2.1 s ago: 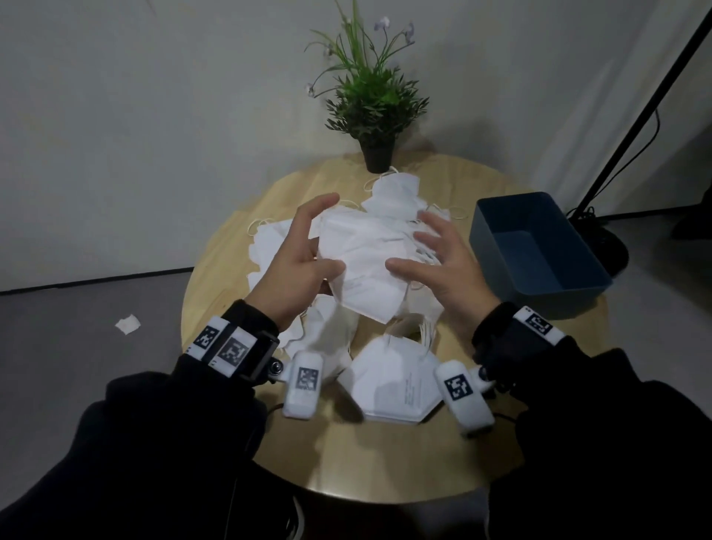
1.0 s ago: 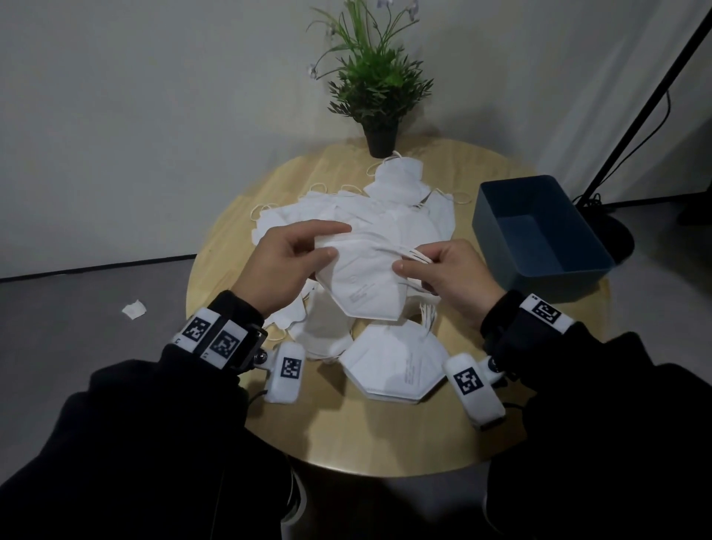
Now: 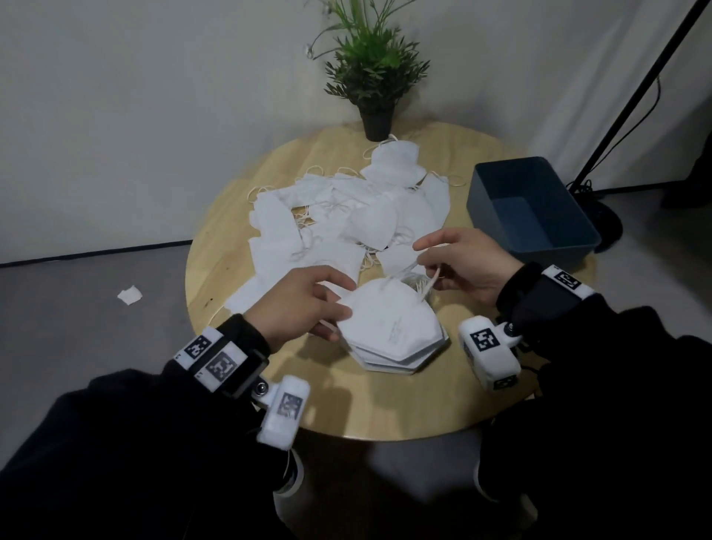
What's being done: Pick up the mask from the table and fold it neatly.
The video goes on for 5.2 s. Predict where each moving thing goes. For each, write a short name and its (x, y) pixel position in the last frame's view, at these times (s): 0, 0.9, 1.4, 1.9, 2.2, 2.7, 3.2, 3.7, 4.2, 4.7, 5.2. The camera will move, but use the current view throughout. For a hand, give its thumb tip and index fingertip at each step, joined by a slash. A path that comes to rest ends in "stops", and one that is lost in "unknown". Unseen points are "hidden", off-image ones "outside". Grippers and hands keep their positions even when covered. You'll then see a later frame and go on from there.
bunch of white masks: (362, 214) (362, 214) (362, 214) (362, 214) (362, 214) (362, 214) (362, 214) (415, 210) (351, 147) (319, 206) (340, 190)
left hand: (345, 314)/(351, 293) (361, 363)/(356, 301) (366, 360)/(345, 328) (351, 368)/(345, 312) (366, 321)/(370, 308) (380, 316)/(381, 310) (373, 261)/(432, 197) (394, 212)/(421, 203) (301, 101)/(303, 74) (260, 202)/(240, 217) (263, 217)/(238, 225)
right hand: (420, 262)/(416, 251) (460, 348)/(443, 325) (446, 357)/(443, 341) (451, 368)/(446, 335) (432, 309)/(431, 304) (406, 283)/(426, 296) (430, 217)/(433, 211) (432, 209)/(436, 210) (419, 210)/(424, 204) (399, 234)/(397, 237) (399, 231)/(400, 234)

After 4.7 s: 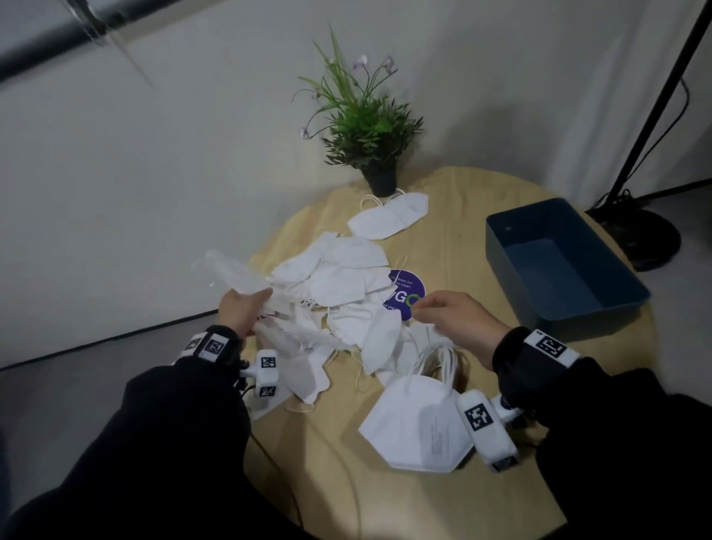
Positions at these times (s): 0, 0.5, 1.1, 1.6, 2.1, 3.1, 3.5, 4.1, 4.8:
white folded mask: hidden hidden hidden hidden hidden (448, 266) (406, 271) (379, 332) (359, 341)
bunch of white masks: (323, 301) (282, 310) stops
left hand: (273, 287)/(257, 301) (277, 301)/(255, 312) (261, 291)/(247, 252) (280, 255)/(289, 254) (284, 261)/(284, 258) (319, 250)/(321, 256) (412, 295)/(424, 279) (369, 308)/(366, 303) (338, 326)/(325, 335)
right hand: (412, 310)/(411, 314) (412, 307)/(414, 309) (415, 303)/(420, 300) (419, 295)/(422, 292) (418, 296)/(420, 293) (453, 264)/(448, 270) (424, 253)/(397, 273) (383, 341)/(375, 329) (423, 294)/(439, 314)

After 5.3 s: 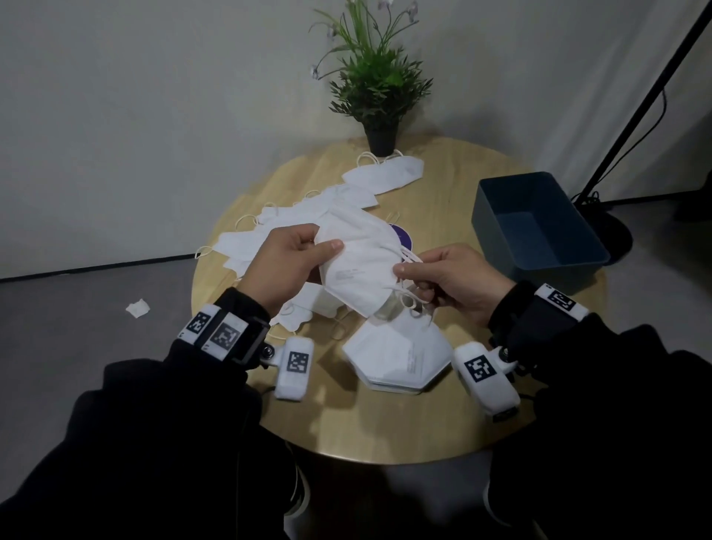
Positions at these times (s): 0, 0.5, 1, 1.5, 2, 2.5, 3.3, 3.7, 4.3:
white folded mask: (360, 261) (352, 262) (369, 286) (379, 309) (401, 346) stops
left hand: (338, 245)/(334, 261) (332, 248)/(312, 267) (333, 265)/(336, 248) (330, 302)/(337, 282) (359, 349)/(353, 331) (365, 345)/(354, 322) (362, 390)/(354, 346) (361, 376)/(346, 356) (357, 382)/(343, 351)
right hand: (395, 275)/(403, 285) (437, 238)/(442, 247) (407, 276)/(409, 275) (436, 261)/(434, 247) (434, 284)/(433, 269) (453, 337)/(452, 330) (454, 378)/(437, 350) (453, 382)/(442, 357) (452, 381)/(451, 362)

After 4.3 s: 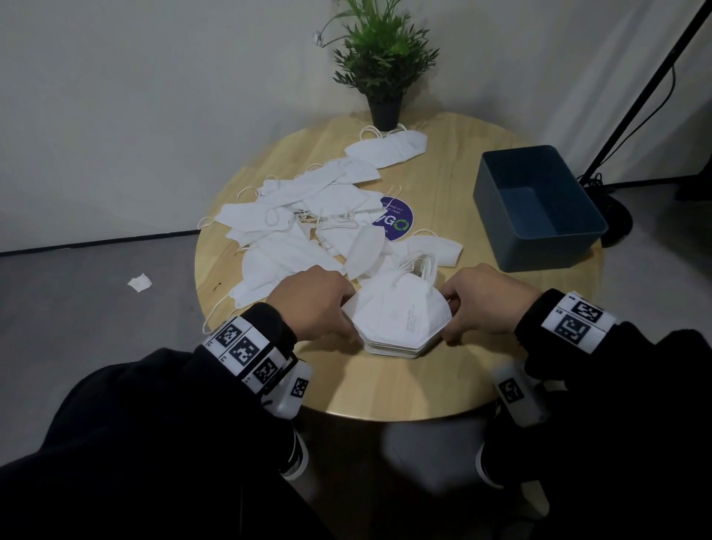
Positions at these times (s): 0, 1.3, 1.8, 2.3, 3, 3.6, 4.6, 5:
white folded mask: hidden hidden hidden hidden hidden (455, 154) (397, 176) (397, 199)
white mask with ear loops: hidden hidden (358, 207) (383, 126) (368, 157) hidden hidden hidden
left hand: (357, 343)/(343, 315) (356, 204)/(359, 209) (352, 217)/(353, 188) (379, 111)/(361, 109) (384, 139)/(383, 138) (398, 103)/(395, 111) (377, 131)/(375, 131) (376, 215)/(389, 185)
right hand: (449, 343)/(449, 325) (442, 184)/(439, 195) (438, 181)/(437, 179) (430, 182)/(429, 183) (426, 180)/(437, 176) (461, 165)/(462, 149) (406, 184)/(405, 182) (385, 202)/(377, 188)

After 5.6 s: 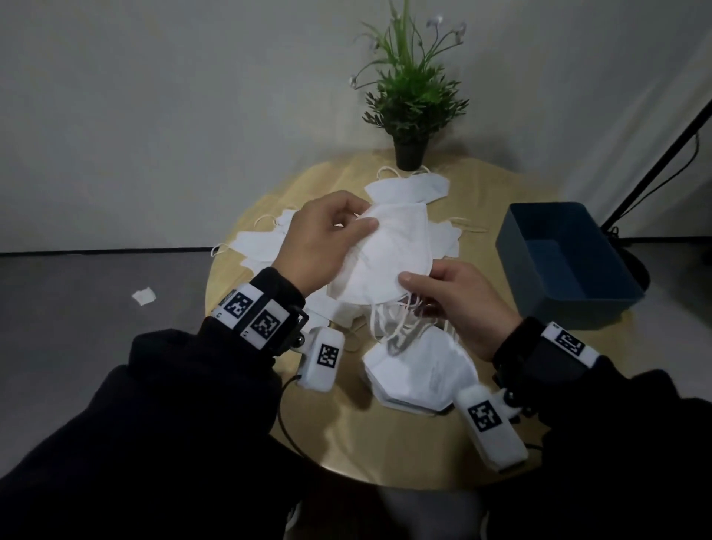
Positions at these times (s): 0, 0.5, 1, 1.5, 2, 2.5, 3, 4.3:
white folded mask: (385, 254) (384, 244) (395, 284) (389, 303) (417, 350) (418, 358) (419, 362) (410, 367)
left hand: (374, 218)/(370, 219) (360, 231)/(348, 229) (360, 262)/(368, 229) (350, 269)/(364, 257) (372, 366)/(363, 349) (374, 364)/(367, 347) (388, 403)/(376, 350) (386, 358)/(399, 358)
right hand: (401, 279)/(403, 289) (465, 247)/(481, 263) (433, 287)/(439, 292) (444, 283)/(440, 275) (458, 289)/(453, 273) (460, 286)/(462, 277) (481, 415)/(468, 384) (454, 368)/(434, 360)

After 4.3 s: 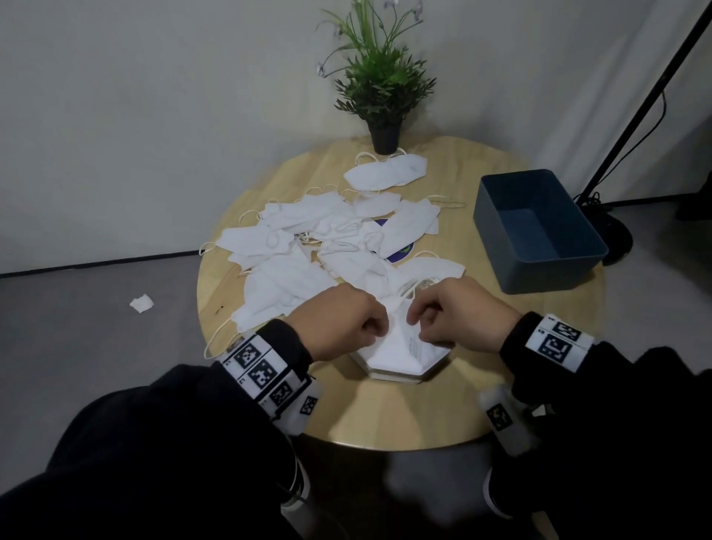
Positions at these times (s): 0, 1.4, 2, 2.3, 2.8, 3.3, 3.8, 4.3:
white folded mask: hidden (366, 197) (334, 239) (282, 212) (370, 236) (359, 245) (300, 218) (337, 237)
left hand: (369, 332)/(382, 331) (358, 213)/(350, 206) (340, 230)/(340, 200) (272, 193)/(278, 193) (356, 213)/(361, 208) (347, 230)/(350, 227) (297, 195)/(316, 205) (330, 213)/(328, 210)
right hand: (433, 335)/(414, 329) (441, 224)/(436, 233) (380, 216)/(381, 227) (388, 232)/(384, 212) (385, 228)/(372, 221) (393, 226)/(395, 226) (420, 233)/(405, 209) (399, 251)/(383, 252)

